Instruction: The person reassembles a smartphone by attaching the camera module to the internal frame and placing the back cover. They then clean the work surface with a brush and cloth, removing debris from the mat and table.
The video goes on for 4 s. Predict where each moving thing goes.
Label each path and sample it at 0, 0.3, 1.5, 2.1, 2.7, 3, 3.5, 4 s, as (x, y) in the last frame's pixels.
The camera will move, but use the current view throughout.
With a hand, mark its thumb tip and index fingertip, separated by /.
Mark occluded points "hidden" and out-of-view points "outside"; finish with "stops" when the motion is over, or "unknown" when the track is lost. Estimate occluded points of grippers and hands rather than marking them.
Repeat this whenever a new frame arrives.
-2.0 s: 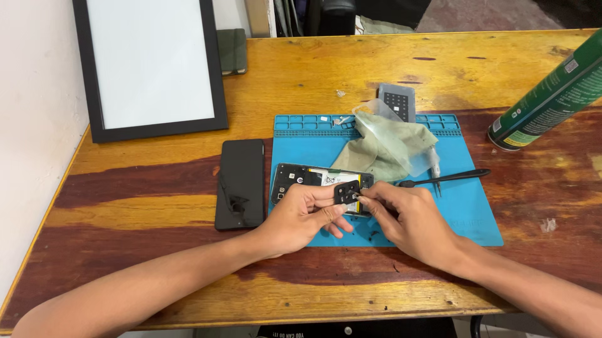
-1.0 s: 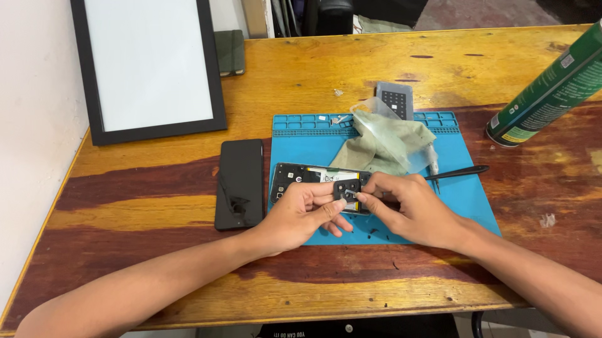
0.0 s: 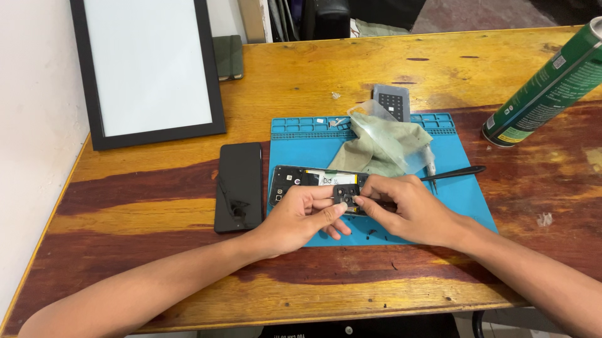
left hand: (343, 208)/(358, 203) (343, 209)/(358, 204) (341, 201)/(355, 187) (341, 202)/(355, 178) (342, 205)/(357, 182) (343, 206)/(355, 181) (339, 193)/(346, 194) (341, 197)/(354, 191)

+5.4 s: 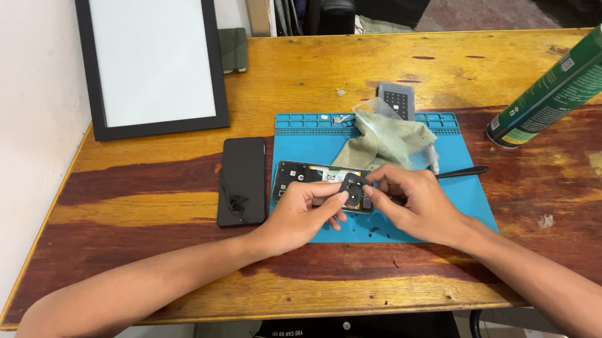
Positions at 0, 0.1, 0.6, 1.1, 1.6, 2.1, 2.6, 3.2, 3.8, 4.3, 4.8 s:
left hand: (346, 199)/(358, 196) (346, 199)/(359, 194) (345, 200)/(356, 182) (347, 199)/(358, 184) (346, 200)/(356, 184) (345, 197)/(356, 187) (342, 198)/(356, 189) (341, 196)/(356, 187) (338, 191)/(353, 181) (336, 191)/(351, 185) (336, 195)/(350, 191)
right hand: (369, 192)/(369, 186) (370, 191)/(370, 183) (371, 190)/(368, 186) (372, 186)/(370, 171) (376, 190)/(361, 177) (381, 194)/(356, 181) (378, 196)/(356, 186) (382, 194)/(359, 184) (378, 193)/(352, 182) (384, 195)/(353, 180) (376, 203)/(347, 188)

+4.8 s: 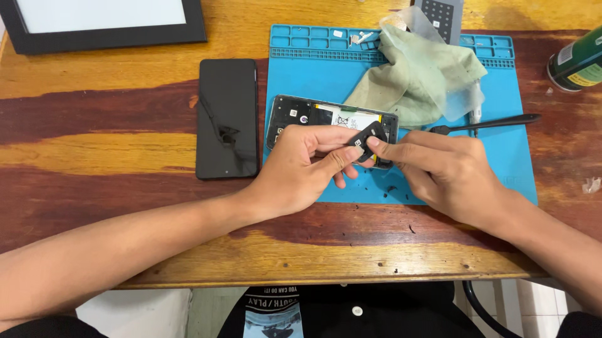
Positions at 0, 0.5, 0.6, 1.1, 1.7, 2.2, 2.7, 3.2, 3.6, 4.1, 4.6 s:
thin metal blade tool: hidden (439, 150) (432, 144) (408, 148) (379, 146) (382, 147) (376, 146) (376, 143) (408, 148) (377, 148) (372, 156)
left hand: (359, 150)/(375, 145) (362, 149)/(380, 144) (361, 146)/(379, 139) (359, 145)/(376, 132) (362, 154)/(377, 143) (365, 155)/(380, 143) (360, 152)/(371, 158) (362, 147)/(377, 144) stops
right hand: (405, 160)/(372, 142) (411, 148)/(391, 137) (406, 143)/(394, 123) (402, 154)/(395, 143) (404, 162)/(388, 147) (395, 158)/(388, 143) (389, 160)/(383, 147) (381, 152)/(385, 147) (387, 140)/(398, 139) (383, 152)/(379, 131) (381, 159)/(383, 135)

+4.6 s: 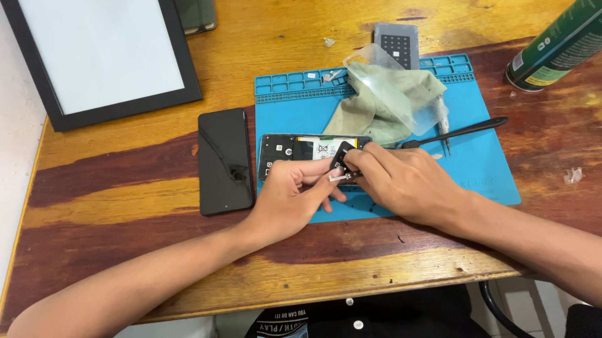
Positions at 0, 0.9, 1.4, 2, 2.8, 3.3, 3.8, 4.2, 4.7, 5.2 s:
thin metal blade tool: (350, 176) (377, 159) (400, 152) (393, 163) (394, 159) (396, 157) (393, 164) (392, 163) (370, 176) (366, 178)
left hand: (340, 173)/(355, 163) (340, 175)/(355, 179) (340, 176)/(356, 177) (340, 176)/(354, 172) (341, 176)/(356, 175) (341, 177)/(356, 175) (342, 178)/(356, 177) (340, 176)/(356, 177) (346, 186)/(358, 178) (344, 182)/(356, 174)
right hand: (360, 177)/(355, 156) (363, 168)/(360, 158) (376, 152)/(372, 147) (386, 171)/(374, 164) (404, 166)/(401, 176) (377, 165)/(376, 169) (379, 170)/(369, 169) (374, 174)/(365, 163) (366, 181)/(355, 163) (366, 184)/(361, 162)

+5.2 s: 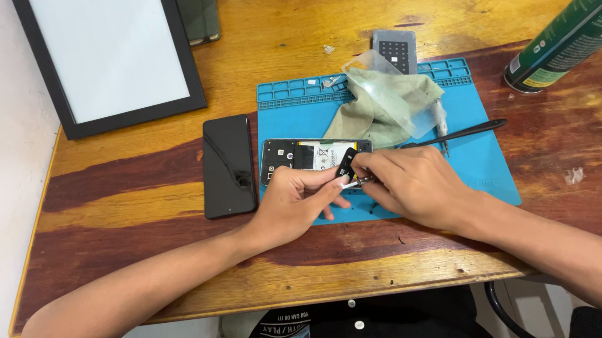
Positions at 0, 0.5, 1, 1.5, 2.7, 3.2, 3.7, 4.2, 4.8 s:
square camera module cover: (348, 164) (347, 165) (346, 162) (320, 129) (311, 126) (306, 131) (332, 206) (304, 128) (286, 119)
thin metal blade tool: (365, 179) (373, 174) (374, 169) (424, 133) (393, 169) (411, 138) (449, 131) (413, 188) (421, 166)
black cleaning brush: (453, 135) (453, 135) (453, 135) (453, 135) (453, 135) (453, 135) (448, 144) (420, 192) (440, 178)
left hand: (343, 184)/(355, 176) (340, 179)/(353, 179) (336, 173)/(352, 176) (305, 142)/(323, 142) (301, 144)/(302, 113) (301, 145)/(300, 117) (319, 213)/(335, 192) (293, 143)/(297, 120) (279, 131)/(277, 116)
right hand: (365, 185)/(359, 163) (367, 185)/(367, 164) (373, 177)/(369, 165) (405, 150)/(410, 137) (377, 199)/(380, 171) (385, 150)/(388, 140) (434, 151)/(432, 134) (418, 199)/(403, 192) (422, 181)/(418, 172)

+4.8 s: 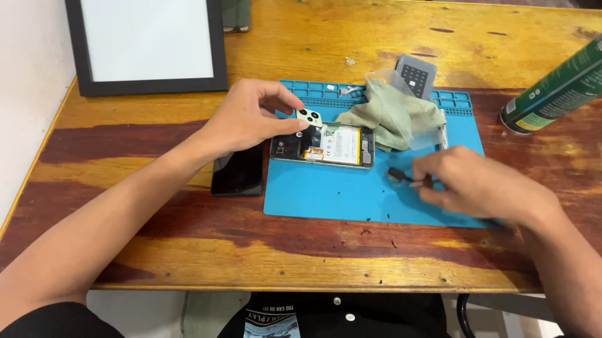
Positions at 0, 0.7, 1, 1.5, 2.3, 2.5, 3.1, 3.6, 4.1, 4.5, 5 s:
square camera module cover: (309, 117) (295, 148) (286, 153) (290, 142) (291, 114) (297, 126) (286, 144) (288, 143) (287, 152) stops
thin metal blade tool: (423, 182) (425, 208) (443, 144) (479, 108) (463, 127) (464, 135) (403, 175) (333, 150) (329, 153) (328, 154) (338, 147)
black cleaning brush: (442, 192) (444, 226) (441, 240) stops
clear plastic sheet: (404, 110) (404, 110) (409, 116) (436, 91) (417, 96) (420, 104) (425, 114) stops
left hand: (302, 126)/(300, 113) (287, 159)/(303, 133) (277, 166)/(294, 139) (286, 155)/(299, 134) (285, 125)/(318, 109) (294, 147)/(317, 117) (285, 176)/(285, 134) (300, 184)/(271, 133) (284, 171)/(293, 145) (283, 171)/(287, 141) (289, 161)/(293, 148)
right hand: (422, 196)/(419, 187) (408, 229)/(416, 214) (411, 166)/(427, 142) (473, 110)/(469, 95) (453, 125)/(450, 116) (445, 139)/(446, 122) (379, 182)/(379, 151) (328, 167)/(321, 137) (321, 168)/(322, 146) (320, 168)/(322, 146) (334, 168)/(328, 140)

